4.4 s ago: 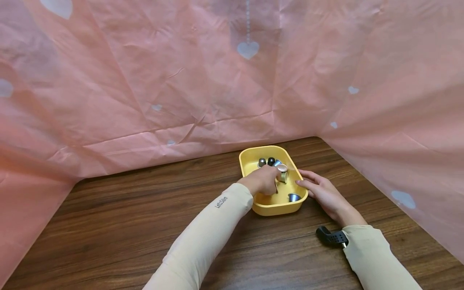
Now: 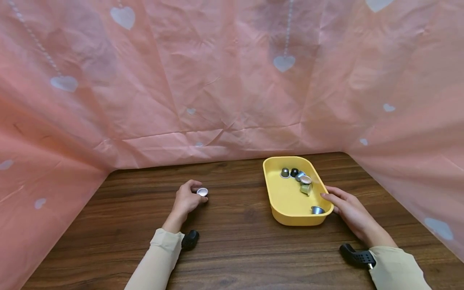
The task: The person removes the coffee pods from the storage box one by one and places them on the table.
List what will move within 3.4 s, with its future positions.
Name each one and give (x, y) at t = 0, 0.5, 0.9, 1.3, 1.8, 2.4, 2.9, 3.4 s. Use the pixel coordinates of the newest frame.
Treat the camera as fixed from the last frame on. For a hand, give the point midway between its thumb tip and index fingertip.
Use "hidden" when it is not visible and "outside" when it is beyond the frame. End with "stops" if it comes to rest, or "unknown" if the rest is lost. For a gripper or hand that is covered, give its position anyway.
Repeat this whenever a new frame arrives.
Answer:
left hand: (209, 193) (209, 191) (209, 191) (208, 185) (204, 172) (211, 170) (228, 166) unknown

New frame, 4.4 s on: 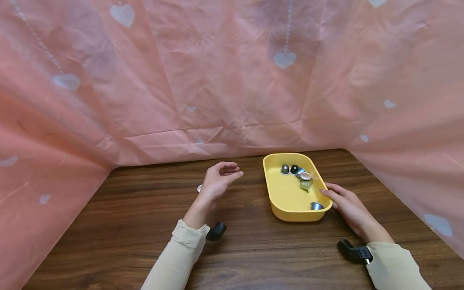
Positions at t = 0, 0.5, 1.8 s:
left hand: (245, 170) (263, 175) unknown

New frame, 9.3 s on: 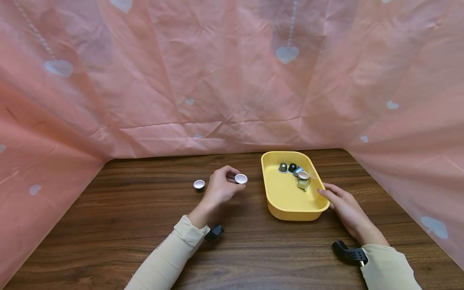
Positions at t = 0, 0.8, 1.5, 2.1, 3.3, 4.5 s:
metallic blue coffee pod: (241, 180) (222, 181) (222, 185) (222, 185) (223, 187) hidden
left hand: (247, 181) (227, 182) (226, 187) (226, 186) (235, 167) unknown

